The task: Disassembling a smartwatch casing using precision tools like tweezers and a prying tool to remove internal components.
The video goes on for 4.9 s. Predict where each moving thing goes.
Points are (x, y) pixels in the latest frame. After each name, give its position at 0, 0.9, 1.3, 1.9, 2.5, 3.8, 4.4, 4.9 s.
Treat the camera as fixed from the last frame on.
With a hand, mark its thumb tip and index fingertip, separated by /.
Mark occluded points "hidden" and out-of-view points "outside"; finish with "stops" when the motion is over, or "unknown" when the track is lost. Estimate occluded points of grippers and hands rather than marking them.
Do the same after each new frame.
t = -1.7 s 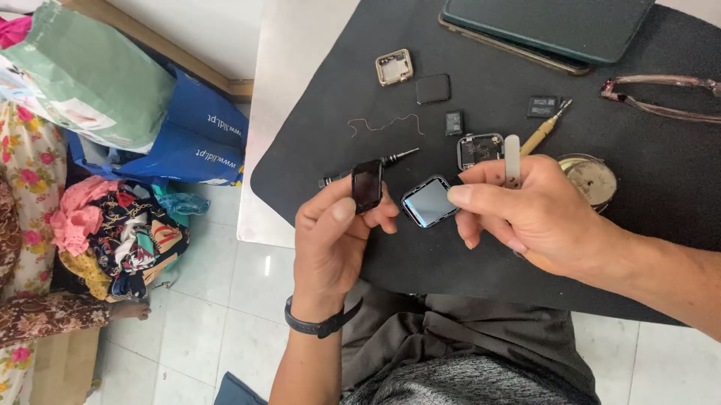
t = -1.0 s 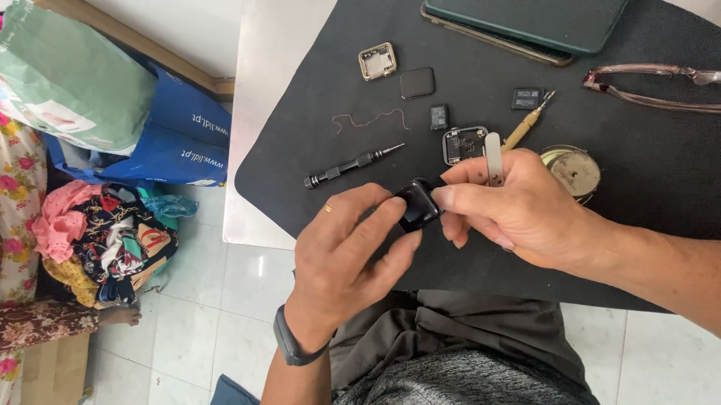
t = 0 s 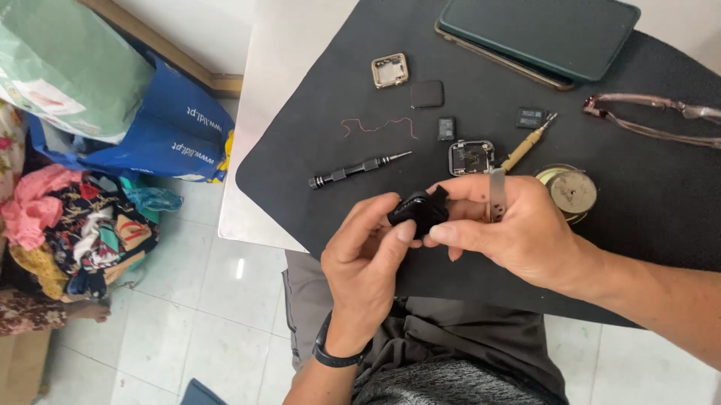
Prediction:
black watch screen glass: (416, 213) (427, 218) (425, 218) (423, 235) (406, 234) (429, 206) (420, 212) (421, 219)
watch display module with flex cables: (421, 209) (424, 215) (422, 215) (424, 230) (406, 228) (426, 212) (417, 209) (416, 217)
curved metal tweezers: (497, 198) (503, 192) (501, 192) (499, 240) (481, 252) (495, 190) (489, 196) (486, 194)
left hand: (410, 229)/(396, 200) (416, 237)/(406, 212) (410, 236)/(409, 216) (412, 250)/(413, 220) (401, 235)/(401, 210) (440, 254)/(390, 187) (414, 236)/(372, 179) (423, 238)/(388, 211)
right hand: (437, 234)/(422, 199) (452, 214)/(443, 192) (449, 212)/(439, 201) (440, 249)/(441, 219) (424, 251)/(421, 229) (459, 204)/(453, 223) (441, 223)/(459, 246) (436, 232)/(466, 258)

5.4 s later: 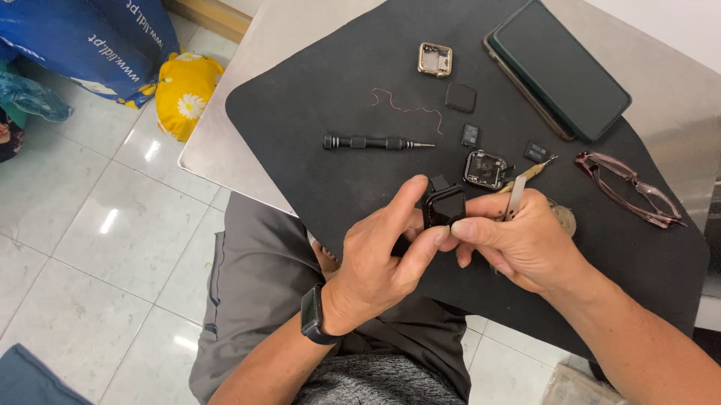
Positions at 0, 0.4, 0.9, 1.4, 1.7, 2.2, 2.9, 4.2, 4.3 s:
black watch screen glass: (446, 208) (441, 200) (406, 200) (406, 206) stops
watch display module with flex cables: (443, 205) (440, 197) (409, 196) (409, 203) (409, 202) (406, 201) (405, 201) (412, 205) (412, 205)
curved metal tweezers: (515, 201) (511, 201) (534, 251) (488, 233) (483, 251) (445, 215) (441, 217) stops
left hand: (436, 226)/(418, 183) (437, 215)/(439, 192) (401, 210)/(402, 192) (396, 213)/(401, 199) (398, 212)/(400, 197) (396, 212)/(398, 195) (393, 217)/(398, 194) (410, 214)/(410, 194) (409, 215)/(411, 194)
right hand: (454, 227)/(472, 253) (458, 215)/(436, 210) (509, 227)/(481, 215) (509, 244)/(491, 226) (477, 257)/(488, 258) (456, 230)/(454, 212) (452, 229)/(450, 215) stops

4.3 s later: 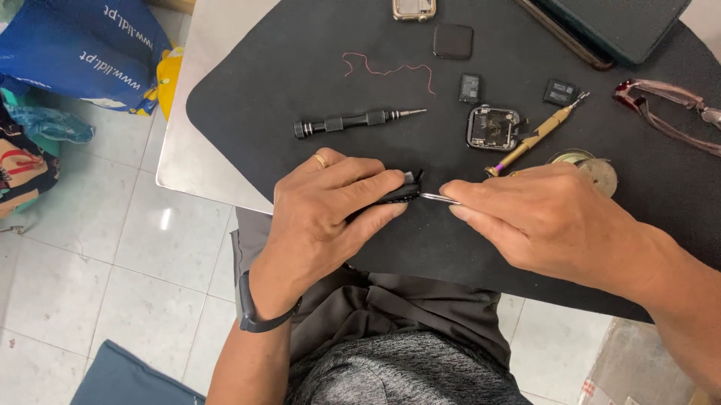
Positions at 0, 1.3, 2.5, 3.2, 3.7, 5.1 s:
black watch screen glass: (400, 194) (401, 194) (388, 181) (452, 196) (449, 190) (462, 190)
watch display module with flex cables: (404, 190) (406, 192) (392, 178) (456, 190) (446, 195) (460, 188)
curved metal tweezers: (444, 199) (447, 198) (468, 174) (519, 200) (527, 151) (532, 154)
left hand: (404, 202)/(401, 177) (411, 204)/(404, 180) (390, 187)/(390, 179) (443, 207)/(455, 175) (442, 167)/(457, 182) (453, 177)/(468, 158)
right hand: (457, 209)/(453, 192) (466, 208)/(457, 191) (473, 181)/(462, 162) (470, 204)/(536, 223) (476, 172)/(472, 205) (482, 169)/(474, 224)

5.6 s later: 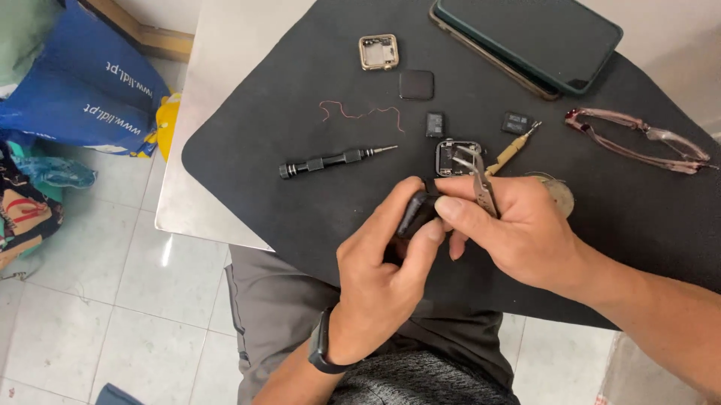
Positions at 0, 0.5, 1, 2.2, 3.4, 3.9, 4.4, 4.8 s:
black watch screen glass: (417, 215) (420, 216) (389, 199) (414, 202) (367, 211) (396, 202) (399, 204) (392, 203)
watch display module with flex cables: (415, 213) (418, 213) (392, 206) (420, 204) (371, 211) (401, 202) stops
curved metal tweezers: (482, 189) (474, 189) (487, 179) (466, 192) (432, 228) (457, 261) (450, 249) (427, 219)
left hand: (433, 221)/(424, 187) (431, 215)/(421, 186) (358, 187)/(394, 169) (394, 203)/(411, 175) (345, 181)/(361, 188) (374, 169)/(397, 158) (389, 189)/(389, 157) (371, 182)/(386, 155)
right hand: (444, 204)/(421, 195) (446, 205)/(424, 181) (447, 198)/(429, 186) (431, 212)/(435, 230) (436, 242)/(420, 245) (444, 224)/(424, 251) (446, 227)/(419, 238) (434, 229)/(429, 247)

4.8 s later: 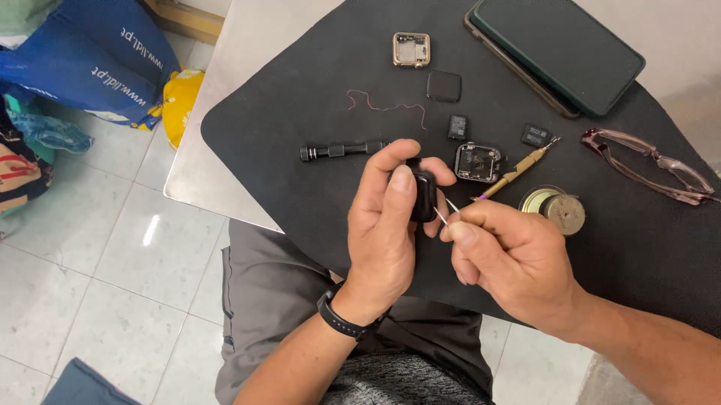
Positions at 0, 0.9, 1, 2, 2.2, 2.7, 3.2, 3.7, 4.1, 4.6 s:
black watch screen glass: (421, 197) (426, 185) (425, 185) (425, 184) (430, 187) (428, 189) (421, 187) (416, 191) (418, 191) (463, 227)
watch display module with flex cables: (425, 195) (428, 183) (427, 183) (428, 182) (432, 185) (432, 189) (426, 187) (420, 191) (420, 189) (465, 223)
curved metal tweezers: (451, 218) (456, 193) (455, 192) (462, 198) (463, 197) (480, 237) (483, 193) (486, 191) (489, 194) (535, 202)
left hand: (404, 173)/(420, 150) (407, 172)/(424, 144) (410, 171)/(424, 144) (410, 171)/(416, 140) (416, 172)/(425, 141) (406, 173)/(426, 142) (424, 185)/(423, 136) (403, 181)/(420, 137) (431, 203)/(406, 133) (482, 251)/(468, 170)
right hand: (458, 228)/(449, 246) (462, 201)/(446, 225) (461, 198)/(445, 223) (447, 216)/(442, 223) (456, 208)/(449, 232) (454, 209)/(450, 238) (473, 203)/(473, 224) (471, 204)/(468, 206) (470, 206)/(465, 202) (474, 232)/(478, 206)

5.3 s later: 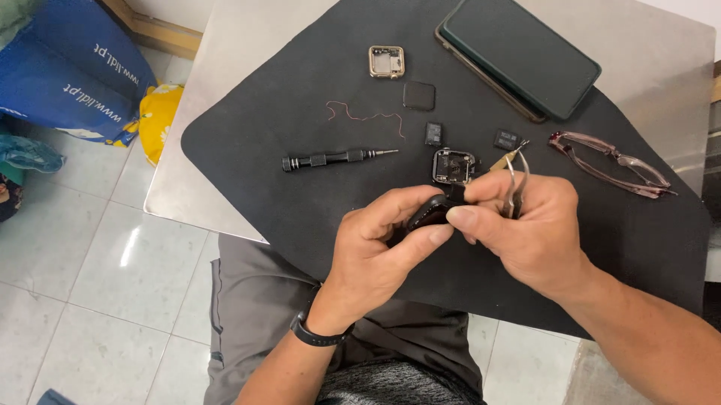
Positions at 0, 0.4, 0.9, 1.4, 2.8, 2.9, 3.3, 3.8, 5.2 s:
black watch screen glass: (430, 215) (428, 205) (426, 212) (415, 210) (409, 205) (413, 206) (417, 206) (422, 204) (416, 205)
watch display module with flex cables: (431, 209) (429, 202) (425, 208) (413, 204) (406, 198) (410, 199) (414, 201) stops
curved metal tweezers: (515, 194) (497, 193) (492, 226) (477, 222) (442, 219) (443, 217) (447, 215) (457, 205) (477, 240)
left hand: (445, 232)/(441, 197) (448, 219)/(442, 199) (419, 204)/(427, 207) (420, 198)/(426, 198) (398, 192)/(416, 191) (402, 194)/(418, 193) (411, 202)/(421, 192) (419, 202)/(430, 200) (403, 186)/(432, 204)
right hand: (455, 213)/(467, 208) (451, 202)/(445, 183) (435, 227)/(449, 228) (429, 231)/(445, 234) (438, 227)/(435, 261) (441, 229)/(431, 254) (443, 225)/(439, 255) (449, 217)/(446, 255) (460, 204)/(461, 244)

